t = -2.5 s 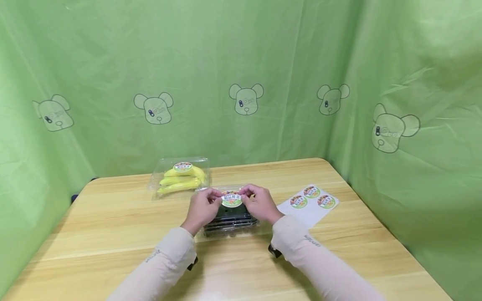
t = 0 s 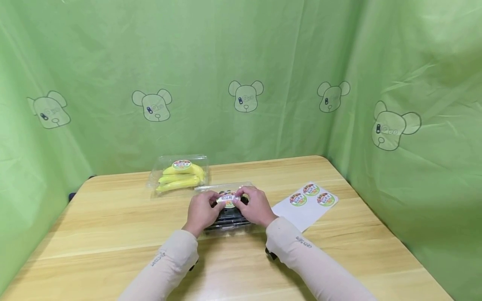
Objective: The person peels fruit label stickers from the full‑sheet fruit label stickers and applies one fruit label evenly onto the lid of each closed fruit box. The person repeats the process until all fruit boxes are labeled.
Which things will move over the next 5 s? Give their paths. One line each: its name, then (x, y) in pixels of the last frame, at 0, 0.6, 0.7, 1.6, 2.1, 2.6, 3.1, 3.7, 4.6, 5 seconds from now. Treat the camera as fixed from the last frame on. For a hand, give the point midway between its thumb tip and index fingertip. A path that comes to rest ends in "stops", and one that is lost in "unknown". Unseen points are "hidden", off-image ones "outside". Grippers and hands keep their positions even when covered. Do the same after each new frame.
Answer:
left hand: (235, 199) (234, 199) (234, 199) (234, 199) (235, 199) (235, 199) (235, 199) (236, 198) (218, 177) (195, 189)
right hand: (246, 198) (247, 200) (247, 200) (247, 200) (246, 197) (247, 197) (247, 197) (246, 196) (267, 176) (281, 183)

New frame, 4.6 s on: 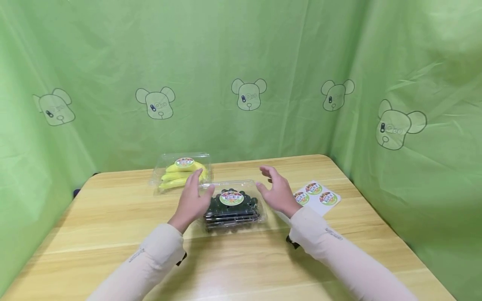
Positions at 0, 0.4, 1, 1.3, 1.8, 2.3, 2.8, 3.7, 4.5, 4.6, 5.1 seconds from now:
round colorful fruit label sticker: (231, 197) (231, 197) (231, 197) (232, 198) (232, 197) (231, 197) (234, 195) (239, 190) (244, 188) (245, 188) (248, 185)
clear plastic box of dark grapes: (231, 207) (231, 207) (231, 207) (230, 208) (230, 207) (230, 207) (232, 205) (237, 201) (242, 199) (243, 199) (246, 196)
left hand: (221, 175) (197, 187) (202, 202) (205, 202) (208, 205) (210, 204) (211, 201) (218, 197) (223, 194) (223, 193) (227, 190)
right hand: (269, 174) (284, 181) (276, 197) (272, 199) (269, 202) (269, 201) (271, 200) (277, 195) (280, 193) (280, 193) (284, 189)

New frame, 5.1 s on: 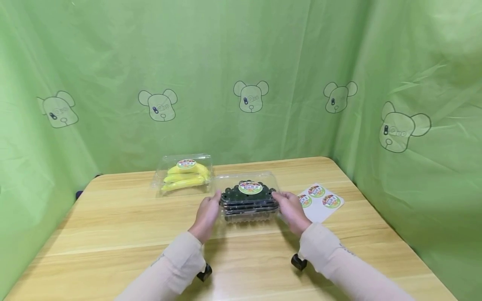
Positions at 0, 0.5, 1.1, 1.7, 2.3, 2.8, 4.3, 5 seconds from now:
round colorful fruit label sticker: (250, 187) (252, 183) (253, 180) (254, 174) (253, 169) (253, 166) (248, 167) (247, 165)
clear plastic box of dark grapes: (248, 198) (250, 194) (250, 191) (251, 185) (249, 179) (249, 176) stops
left hand: (229, 193) (230, 188) (229, 183) (230, 179) (232, 177) (234, 176) stops
right hand: (287, 192) (289, 187) (288, 185) (288, 179) (286, 174) (286, 171) stops

